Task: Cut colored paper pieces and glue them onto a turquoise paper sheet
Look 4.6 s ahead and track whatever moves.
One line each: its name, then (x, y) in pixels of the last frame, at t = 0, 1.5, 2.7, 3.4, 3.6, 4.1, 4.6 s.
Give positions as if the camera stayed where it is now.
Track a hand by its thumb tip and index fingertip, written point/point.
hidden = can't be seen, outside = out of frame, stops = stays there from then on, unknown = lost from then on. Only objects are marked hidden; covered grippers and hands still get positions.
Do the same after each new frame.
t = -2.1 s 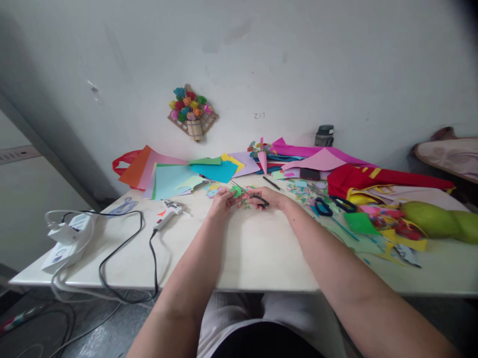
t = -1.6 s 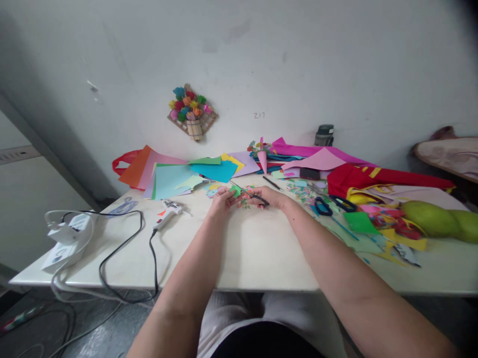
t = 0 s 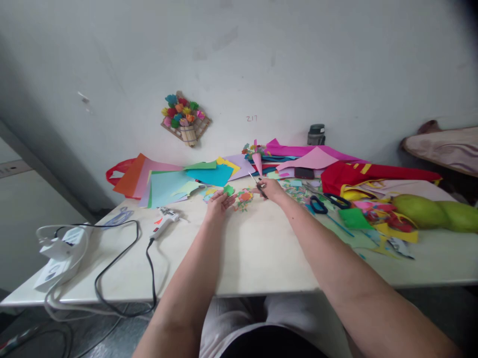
green-topped stack of paper cutouts: (229, 190) (238, 197) (241, 195) stops
pile of colored paper scraps: (243, 200) (243, 200) (243, 200) (243, 200) (243, 200) (243, 203) (290, 200)
left hand: (229, 193)/(226, 191) (231, 193)/(227, 189) (248, 201)/(237, 190) (245, 200)/(237, 187) (244, 198)/(236, 188) (237, 199)/(235, 188) (239, 196)/(235, 188)
right hand: (250, 190)/(254, 189) (260, 194)/(264, 191) (262, 186)/(262, 183) (253, 196)/(250, 188) (250, 195)/(249, 189) (241, 208)/(235, 202) (273, 202)/(270, 201)

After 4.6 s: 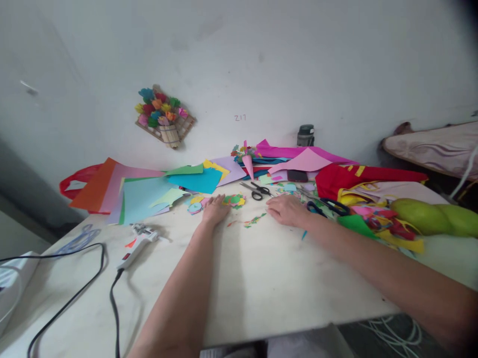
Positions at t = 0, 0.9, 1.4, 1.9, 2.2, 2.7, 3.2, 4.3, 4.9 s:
pile of colored paper scraps: (288, 210) (297, 200) (294, 198) (290, 196) stops
left hand: (230, 206)/(225, 195) (228, 201)/(225, 195) (217, 198)/(216, 194) (223, 206)/(230, 202) (223, 207)/(231, 201) (235, 206)/(236, 200) (231, 207)/(232, 199) stops
right hand: (268, 211)/(265, 210) (275, 202)/(275, 205) (256, 186)/(254, 187) (230, 216)/(228, 213) (256, 222)/(252, 209) (249, 199)/(252, 202) (239, 197)/(240, 198) (249, 197)/(250, 198) (248, 193)/(248, 193)

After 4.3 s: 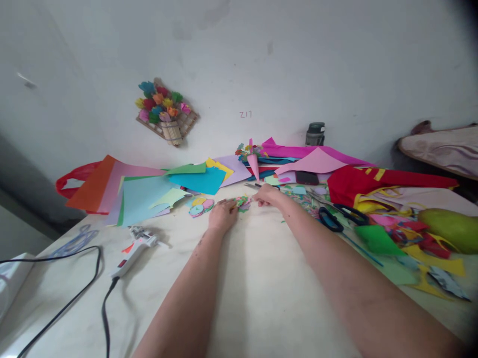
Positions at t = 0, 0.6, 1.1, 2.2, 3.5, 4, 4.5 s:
green-topped stack of paper cutouts: (241, 202) (242, 198) (243, 202) hidden (228, 206) stops
small pink paper cutout: hidden (253, 192) (242, 188) (227, 205) (197, 207) (202, 206) (208, 205)
left hand: (237, 207)/(239, 203) (235, 210)/(238, 203) (236, 211)/(232, 198) (204, 184)/(204, 185) (181, 204)/(187, 198) (185, 202)/(190, 199) (203, 201)/(205, 198)
right hand: (255, 200)/(256, 201) (254, 195)/(254, 195) (248, 189)/(249, 190) (229, 199)/(233, 203) (202, 207)/(200, 209) (198, 205)/(198, 208) (270, 193)/(268, 192)

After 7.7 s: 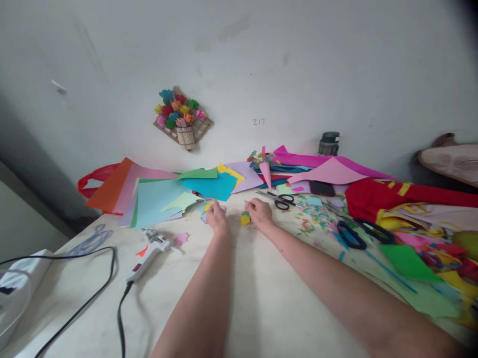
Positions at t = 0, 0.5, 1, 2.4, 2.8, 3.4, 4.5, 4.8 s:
turquoise paper sheet: (213, 186) (213, 186) (213, 186) (217, 195) (234, 198) (246, 207) (248, 221) (248, 217)
left hand: (215, 200)/(221, 209) (209, 205)/(217, 208) (208, 204)/(216, 205) (222, 200)/(220, 203) (239, 201)/(240, 200) (222, 208)/(221, 204) (224, 217)/(219, 210) (225, 220)/(221, 209)
right hand: (246, 202)/(246, 209) (228, 205)/(226, 205) unknown

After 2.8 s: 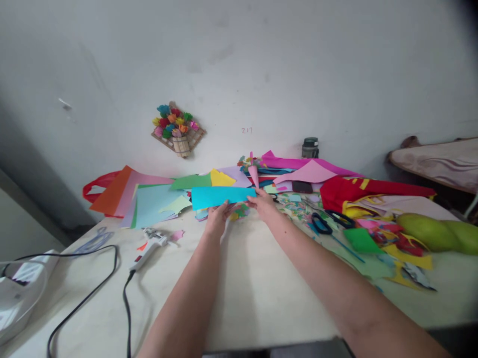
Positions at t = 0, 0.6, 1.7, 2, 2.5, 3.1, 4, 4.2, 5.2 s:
turquoise paper sheet: (223, 197) (234, 205) (237, 217) (237, 214) (238, 219) (237, 217) (238, 215) (238, 214) (232, 219)
left hand: (227, 199)/(228, 198) (212, 205)/(212, 202) (214, 213)/(211, 208) (215, 217)/(213, 208) (219, 214)/(211, 202) (204, 218)/(203, 218) (243, 231)/(240, 226) (244, 230)/(240, 230) (189, 204)/(199, 209)
right hand: (247, 196)/(249, 187) (260, 190)/(260, 183) (259, 209)/(254, 196) (261, 207)/(257, 194) (257, 210)/(253, 199) (258, 209)/(255, 198) (257, 208)/(257, 198) (257, 209)/(256, 199) (255, 231)/(253, 230)

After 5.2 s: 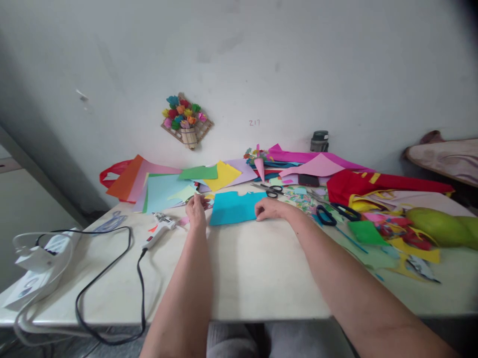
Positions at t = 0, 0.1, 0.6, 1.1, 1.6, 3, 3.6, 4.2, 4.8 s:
turquoise paper sheet: (237, 208) (237, 208) (235, 206) (242, 199) (250, 201) (240, 199) stops
right hand: (259, 220)/(257, 219) (259, 220)/(257, 219) (258, 207)/(256, 207) (265, 189)/(265, 188) (263, 186)/(263, 179) (247, 215)/(247, 215) stops

